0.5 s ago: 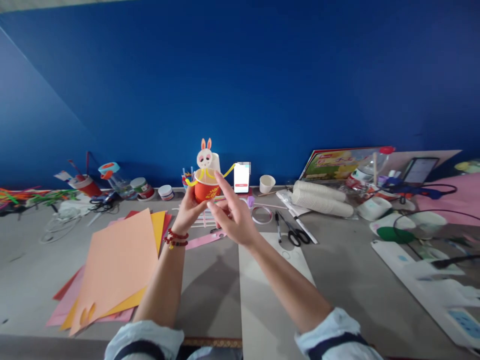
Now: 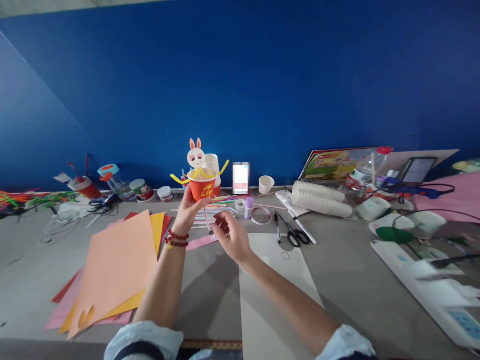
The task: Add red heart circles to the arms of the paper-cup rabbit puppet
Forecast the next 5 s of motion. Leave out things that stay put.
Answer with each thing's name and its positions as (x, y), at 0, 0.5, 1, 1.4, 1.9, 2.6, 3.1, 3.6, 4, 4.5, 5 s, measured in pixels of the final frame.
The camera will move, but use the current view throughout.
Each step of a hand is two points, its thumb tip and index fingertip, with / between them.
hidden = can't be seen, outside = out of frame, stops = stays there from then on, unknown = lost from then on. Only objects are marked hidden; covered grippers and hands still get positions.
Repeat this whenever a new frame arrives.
right hand: (214, 224)/(213, 220) (214, 225)/(213, 230) (213, 226)/(213, 231) (214, 229)/(212, 233) (216, 225)/(214, 228) (216, 223)/(214, 226) (214, 227)/(214, 230) (216, 226)/(216, 230) (216, 226)/(215, 230) (216, 225)/(215, 229) (222, 220)/(219, 220)

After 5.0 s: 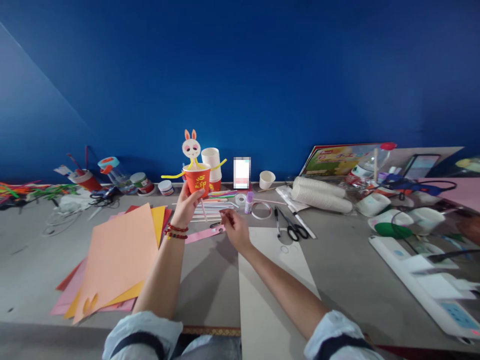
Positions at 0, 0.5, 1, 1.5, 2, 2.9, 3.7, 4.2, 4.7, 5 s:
red paper-cup rabbit puppet: (197, 179) (195, 185) (203, 177) (212, 180) (206, 181) (191, 178) stops
left hand: (203, 189)/(197, 174) (198, 194)/(196, 184) (208, 186)/(203, 176) (212, 191)/(208, 181) (211, 192)/(208, 181) (196, 189)/(191, 181) (190, 186)/(188, 185) (224, 246)/(227, 236) (251, 307)/(258, 271) (253, 308)/(257, 272)
right hand: (222, 214)/(219, 214) (236, 217)/(234, 222) (246, 252)/(245, 258) (246, 253)/(245, 258) (247, 252)/(245, 257) (247, 251)/(246, 257) (246, 253)/(246, 260) (277, 256)/(273, 258) (290, 229)/(286, 231) (280, 217)/(279, 216)

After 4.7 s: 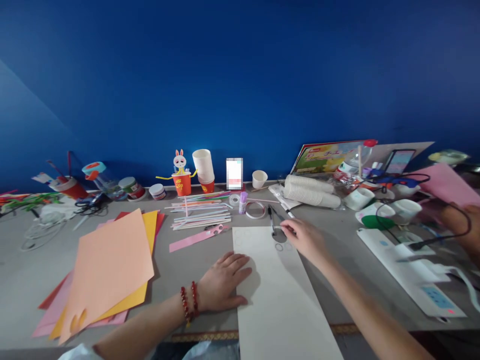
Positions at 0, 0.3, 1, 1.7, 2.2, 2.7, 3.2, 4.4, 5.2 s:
white paper sheet with drawn circles: (275, 286) (275, 286) (275, 286) (275, 286) (276, 286) (247, 283) (229, 270) (229, 281) (232, 284)
black pen: (271, 221) (271, 220) (268, 207) (264, 206) stops
left hand: (249, 308)/(254, 271) (250, 308)/(254, 272) (250, 307)/(253, 272) (251, 308)/(253, 272) (245, 286)/(246, 260) (222, 246)/(226, 231) (215, 231)/(225, 219) (196, 250)/(201, 251) (200, 247)/(203, 247)
right hand: (283, 227)/(280, 229) (274, 215)/(273, 215) (271, 210)/(268, 206) (260, 234)/(254, 226) (256, 229)/(256, 228) (255, 228)/(253, 223) (258, 226)/(257, 227) (264, 247)/(264, 248) unknown

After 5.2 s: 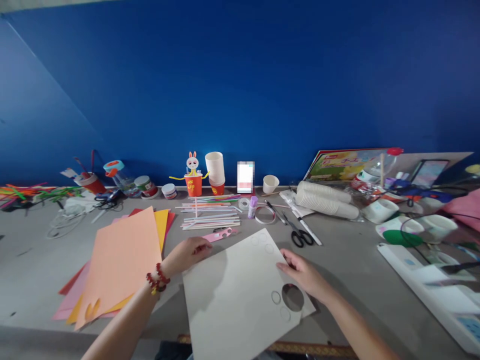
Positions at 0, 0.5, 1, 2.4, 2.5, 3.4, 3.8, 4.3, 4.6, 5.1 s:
white paper sheet with drawn circles: (240, 290) (240, 280) (212, 254) (181, 269) (181, 268) (178, 265) stops
black-handled scissors: (298, 234) (298, 234) (298, 234) (306, 236) (299, 251) (282, 256) (270, 270) (267, 267) (266, 266) (263, 263)
left hand: (208, 249)/(212, 249) (194, 226)/(198, 226) unknown

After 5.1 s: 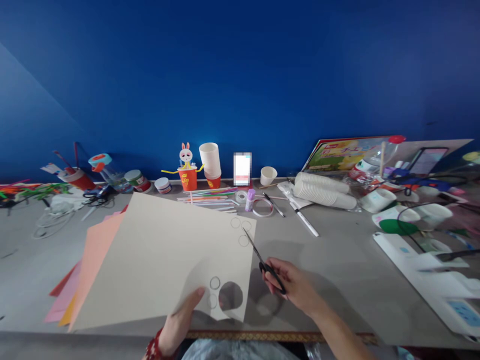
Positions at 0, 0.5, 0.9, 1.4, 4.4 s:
black-handled scissors: (264, 265) (264, 264) (264, 264) (267, 267) (273, 275)
right hand: (261, 271)/(271, 281) (260, 270)/(273, 281) (262, 270)/(273, 282) (265, 274)/(278, 284) (271, 288)/(284, 289)

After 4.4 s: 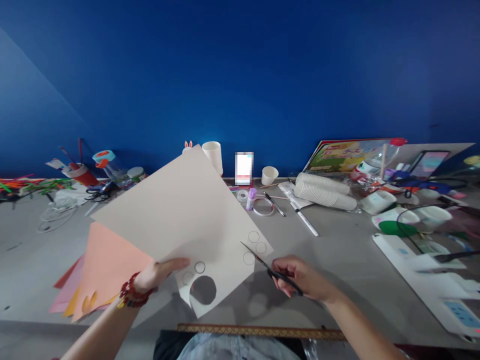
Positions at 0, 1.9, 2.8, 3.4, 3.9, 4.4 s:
white paper sheet with drawn circles: hidden (200, 226) (219, 214) (225, 218) (232, 212) (240, 212)
black-handled scissors: (272, 272) (258, 290) (257, 292) (257, 291) (260, 289) (260, 288)
right hand: (270, 284)/(283, 286) (258, 311)/(268, 309) (262, 305)/(261, 311) (263, 302)/(268, 309) (259, 301)/(269, 308) (260, 299)/(271, 307)

